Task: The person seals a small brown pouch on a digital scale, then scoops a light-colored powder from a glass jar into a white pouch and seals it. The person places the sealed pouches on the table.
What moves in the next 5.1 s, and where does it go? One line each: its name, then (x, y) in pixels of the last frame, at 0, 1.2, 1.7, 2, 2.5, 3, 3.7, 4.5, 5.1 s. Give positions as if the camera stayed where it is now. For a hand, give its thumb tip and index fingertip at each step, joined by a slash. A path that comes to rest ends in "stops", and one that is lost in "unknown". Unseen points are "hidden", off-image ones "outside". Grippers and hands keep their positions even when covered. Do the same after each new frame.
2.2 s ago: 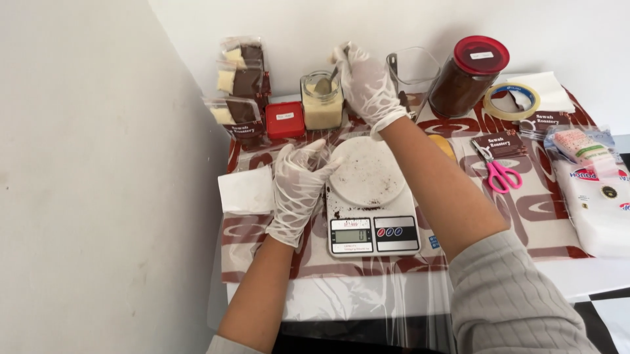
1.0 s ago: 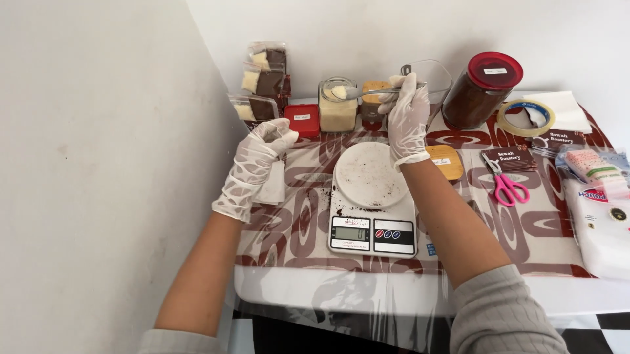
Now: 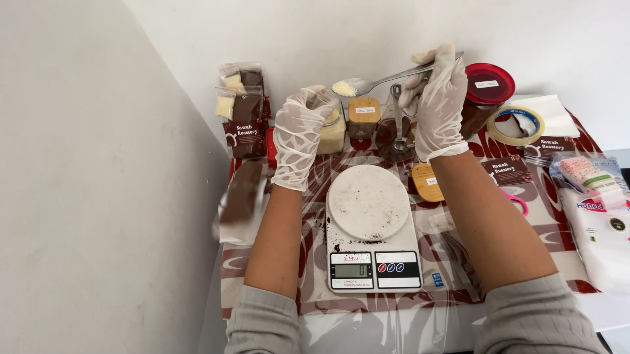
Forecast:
metal spoon: (386, 79) hidden (332, 92) (333, 109) (348, 109) (367, 103) (375, 81) (331, 105) (353, 110)
small clear pouch for light powder: (323, 102) (326, 108) (299, 96) (301, 95) (303, 92) (303, 100) (326, 106) (305, 115) (297, 96)
left hand: (336, 100)/(324, 90) (349, 108)/(332, 95) (307, 87)/(303, 79) (304, 86)/(310, 73) (318, 87)/(312, 73) (321, 97)/(304, 80) (347, 115)/(331, 92) (304, 97)/(316, 81) (315, 89)/(303, 74)

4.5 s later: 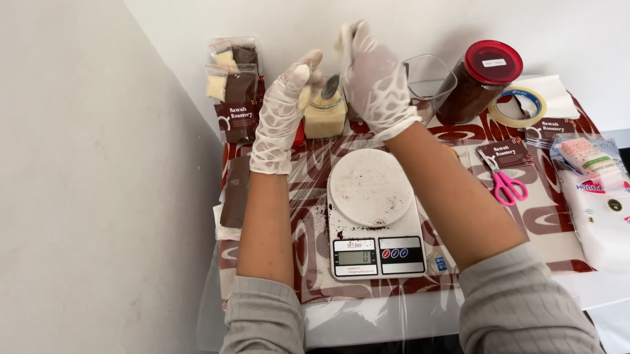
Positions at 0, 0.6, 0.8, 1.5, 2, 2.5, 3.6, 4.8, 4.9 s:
metal spoon: (335, 82) (359, 86) (377, 79) (380, 57) (331, 57) (337, 95) (365, 90) (363, 56) (348, 55)
small clear pouch for light powder: (306, 92) (298, 71) (304, 73) (320, 81) (321, 84) (306, 96) (312, 85) (329, 88) (328, 88)
left hand: (306, 72)/(318, 54) (319, 63)/(304, 47) (325, 67)/(304, 49) (345, 88)/(321, 61) (341, 88)/(321, 68) (296, 77)/(315, 57) (332, 79)/(310, 59) (353, 91)/(329, 68) (351, 91)/(330, 69)
right hand: (356, 53)/(351, 35) (399, 61)/(388, 75) (425, 58)/(402, 71) (445, 14)/(416, 35) (337, 51)/(355, 40) (369, 85)/(351, 63) (401, 75)/(389, 82) (395, 17)/(396, 31) (374, 32)/(408, 39)

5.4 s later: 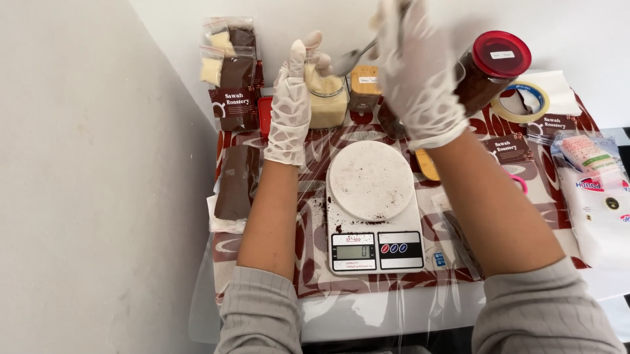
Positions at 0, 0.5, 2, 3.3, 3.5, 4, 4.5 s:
metal spoon: (359, 54) (347, 83) (367, 40) (346, 85) stops
small clear pouch for light powder: (313, 73) (306, 62) (319, 74) (416, 110) (415, 115) (440, 139) (443, 152)
left hand: (299, 49)/(321, 35) (307, 50)/(305, 38) (319, 67)/(314, 46) (454, 91)/(452, 82) (447, 101)/(447, 92) (487, 131)/(488, 127) (508, 160)/(501, 160)
right hand: (384, 13)/(390, 32) (370, 56)/(360, 62) (392, 30)/(383, 31) (457, 101)/(459, 89) (467, 102)/(457, 91) (502, 131)/(505, 124) (505, 162)/(498, 158)

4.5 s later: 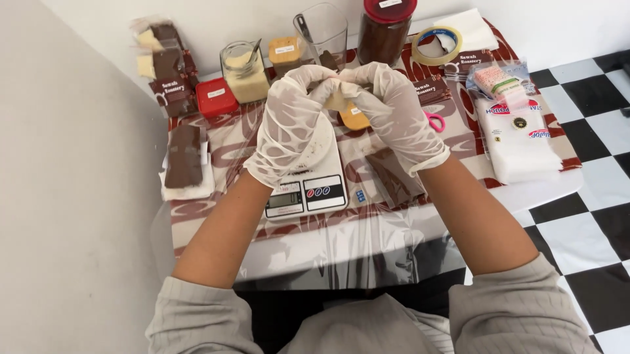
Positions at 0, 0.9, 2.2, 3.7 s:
small clear pouch for light powder: (337, 96) (363, 155) stops
brown pouch with label and cream sachet: (184, 155) (184, 155) (165, 107) (169, 104)
left hand: (340, 82)/(343, 85) (149, 205)/(147, 186) (134, 136)/(134, 126) (178, 137)/(155, 125)
right hand: (342, 85)/(341, 84) (242, 179)/(238, 175) (170, 80)/(165, 84) (169, 87)/(162, 88)

